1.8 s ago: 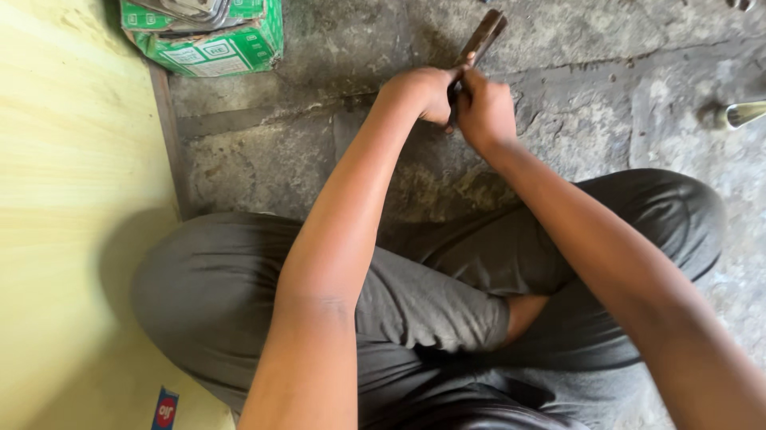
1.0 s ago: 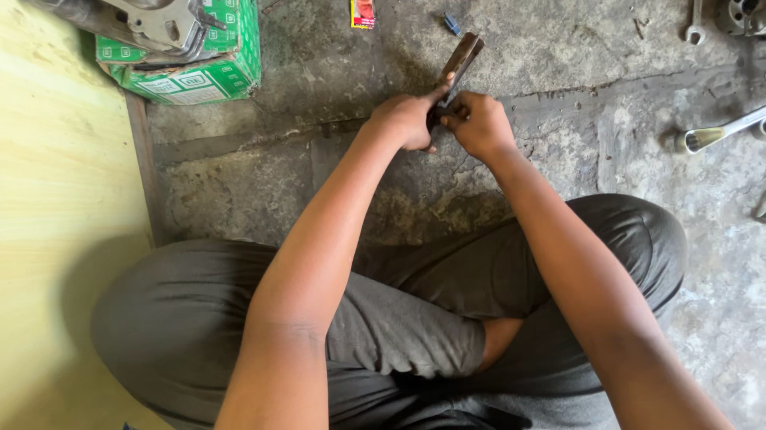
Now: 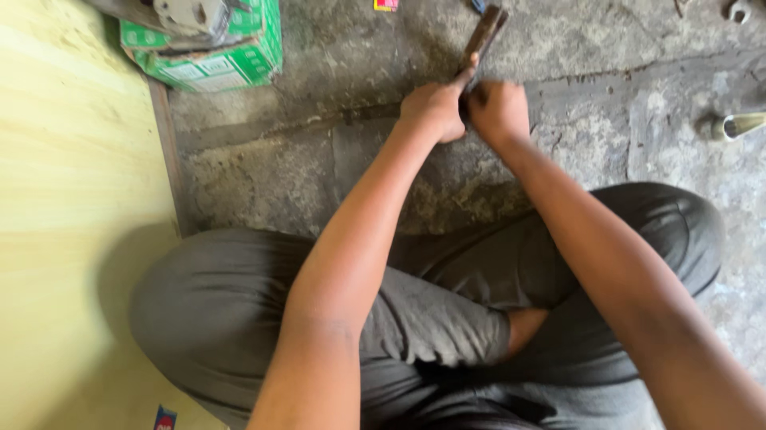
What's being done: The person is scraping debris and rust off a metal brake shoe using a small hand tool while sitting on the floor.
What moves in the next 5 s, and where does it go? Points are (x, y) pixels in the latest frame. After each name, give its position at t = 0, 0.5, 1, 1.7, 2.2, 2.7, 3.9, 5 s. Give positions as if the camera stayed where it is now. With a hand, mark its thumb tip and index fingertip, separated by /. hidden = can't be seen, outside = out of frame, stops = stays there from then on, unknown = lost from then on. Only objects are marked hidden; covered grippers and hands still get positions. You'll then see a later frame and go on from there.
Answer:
small flat dark scraping tool: (476, 93) (477, 77) (471, 101) (478, 77) (462, 103) (469, 77) (485, 78) (488, 62)
left hand: (449, 130)/(474, 67) (449, 121)/(470, 55) (445, 118)/(470, 55) (455, 125)/(469, 59) (451, 116)/(468, 51) (458, 127)/(467, 57) (449, 105)/(444, 102) (439, 106)/(441, 110)
right hand: (471, 94)/(478, 96) (472, 88)/(478, 94) (467, 85)/(470, 90) (472, 86)/(476, 90) (464, 92)/(470, 96) (464, 88)/(470, 95) (479, 84)/(481, 88) (476, 71)/(485, 77)

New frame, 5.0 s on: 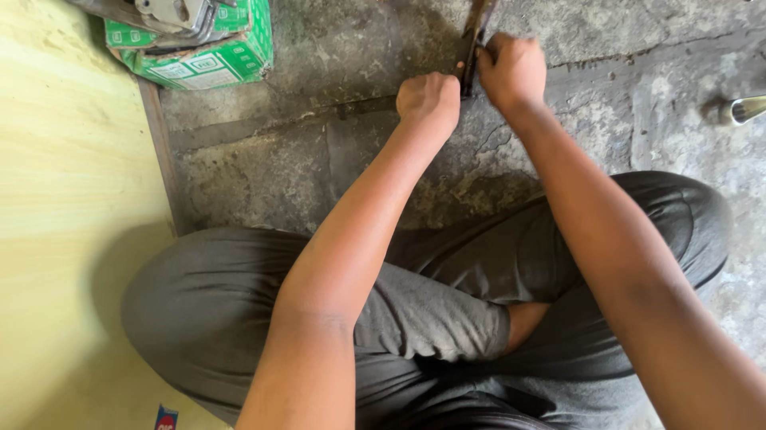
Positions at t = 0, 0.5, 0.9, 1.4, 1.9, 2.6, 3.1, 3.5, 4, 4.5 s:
curved rusty brown brake shoe: (473, 38) (480, 36) (475, 37) (482, 35) (479, 44) (493, 52) (492, 36) (489, 53) (495, 49) (497, 33)
small flat dark scraping tool: (487, 51) (482, 75) (475, 81) (507, 59) (479, 79) (483, 86) (494, 64) (487, 90) (489, 93) (494, 80)
left hand: (438, 98)/(440, 103) (440, 94)/(442, 98) (443, 102)/(442, 105) (473, 90)/(454, 92) (465, 97)/(449, 96) (465, 93)/(454, 92) (460, 92)/(451, 96) (466, 82)/(452, 96) (466, 77)/(455, 98) (465, 85)/(455, 98)
right hand: (476, 62)/(485, 67) (475, 60)/(488, 66) (473, 92)/(476, 92) (504, 65)/(514, 65) (478, 78)/(485, 73) (485, 78)/(489, 75) (483, 75)/(487, 78) (485, 74)/(491, 71) (487, 78)/(491, 75) (489, 75)/(495, 79)

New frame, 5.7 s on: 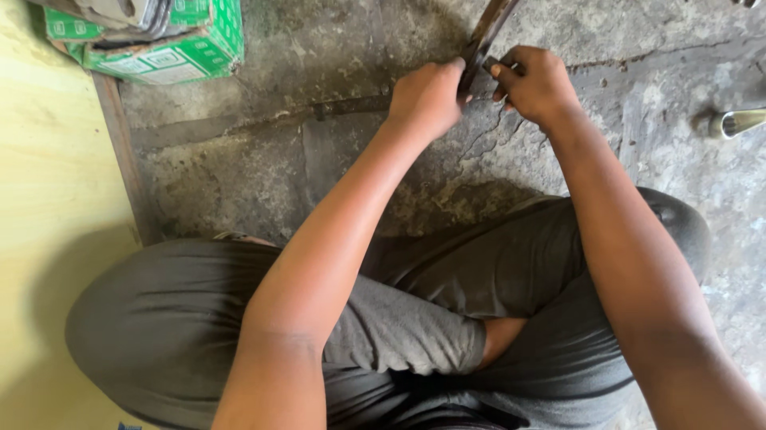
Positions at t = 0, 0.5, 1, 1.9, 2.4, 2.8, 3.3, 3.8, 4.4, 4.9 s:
curved rusty brown brake shoe: (481, 43) (476, 43) (475, 45) (477, 51) (472, 39) (475, 48) (474, 46) (473, 36) (468, 55) (478, 62)
small flat dark scraping tool: (496, 66) (493, 54) (473, 84) (478, 94) (478, 71) (480, 65) (481, 56) (482, 48) (483, 58) (514, 48)
left hand: (467, 92)/(457, 82) (453, 100)/(449, 105) (448, 101)/(450, 108) (443, 99)/(447, 104) (444, 101)/(447, 106) (443, 103)/(445, 105) (444, 109)/(449, 109) (445, 107)/(449, 107) (447, 107)/(450, 104) (448, 121)/(436, 100)
right hand: (499, 65)/(503, 72) (482, 64)/(493, 72) (479, 81)/(487, 84) (473, 73)/(481, 79) (476, 75)/(486, 80) (475, 74)/(486, 77) (477, 79)/(485, 83) (477, 80)/(484, 79) (478, 78)/(484, 80) (496, 54)/(505, 49)

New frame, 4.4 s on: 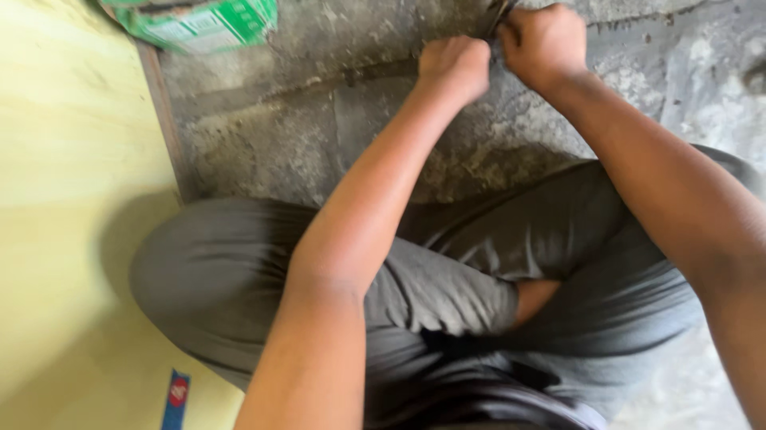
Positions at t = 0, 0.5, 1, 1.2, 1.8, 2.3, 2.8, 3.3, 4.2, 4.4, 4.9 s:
curved rusty brown brake shoe: (493, 19) (505, 26) (490, 30) (494, 31) (502, 20) (500, 25) (500, 20) (500, 14) (503, 36) (499, 19) (497, 21)
small flat dark scraping tool: (509, 23) (542, 7) (533, 15) (530, 18) (520, 26) (518, 12) (499, 39) (522, 3) (497, 57) outside outside
left hand: (470, 74)/(474, 72) (472, 87)/(459, 67) (484, 96)/(461, 69) (496, 90)/(462, 71) (486, 60)/(474, 77) (477, 79)/(472, 85) (478, 80)/(475, 75) (475, 81)/(470, 82) (477, 78)/(466, 82) (474, 71)/(464, 79) (463, 68)/(454, 78)
right hand: (503, 44)/(509, 45) (523, 14)/(532, 10) unknown

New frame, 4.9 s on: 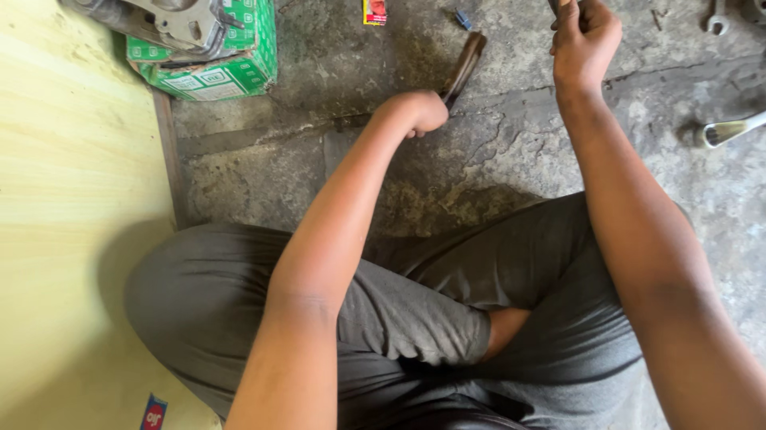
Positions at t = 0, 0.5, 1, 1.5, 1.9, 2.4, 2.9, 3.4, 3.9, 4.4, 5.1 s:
small flat dark scraping tool: (557, 6) (541, 17) (521, 30) (502, 41) (454, 89) (482, 54) (473, 73) (487, 53) (475, 88) (477, 73) (478, 52)
left hand: (435, 115)/(429, 124) (460, 71)/(424, 99) (442, 17)/(434, 19) (440, 92)/(413, 87) (440, 136)/(417, 66) (432, 99)/(434, 100) (439, 93)/(439, 99) (441, 99)/(441, 102) stops
right hand: outside/(560, 24) (549, 6)/(540, 23) (550, 7)/(538, 22) (512, 41)/(517, 49) (451, 90)/(462, 100) (470, 58)/(485, 68) (466, 67)/(478, 75) (471, 58)/(488, 65) (473, 59)/(488, 64) (480, 57)/(489, 63) (461, 69)/(479, 78)

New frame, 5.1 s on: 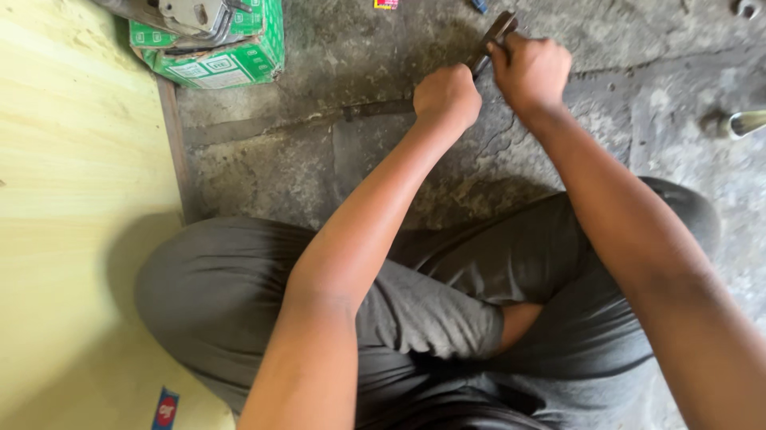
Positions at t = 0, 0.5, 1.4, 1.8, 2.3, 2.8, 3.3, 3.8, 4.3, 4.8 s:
small flat dark scraping tool: (500, 43) (508, 41) (490, 89) (507, 37) (503, 43) (510, 51) (490, 69) (488, 70) (486, 70) (500, 54)
right hand: (482, 61)/(500, 70) (484, 60)/(500, 64) (500, 77)/(505, 74) (504, 43)/(514, 42) (495, 53)/(504, 59) (493, 46)/(499, 69) (488, 42)/(496, 78) (481, 60)/(502, 98) (475, 66)/(489, 83) (485, 60)/(502, 80)

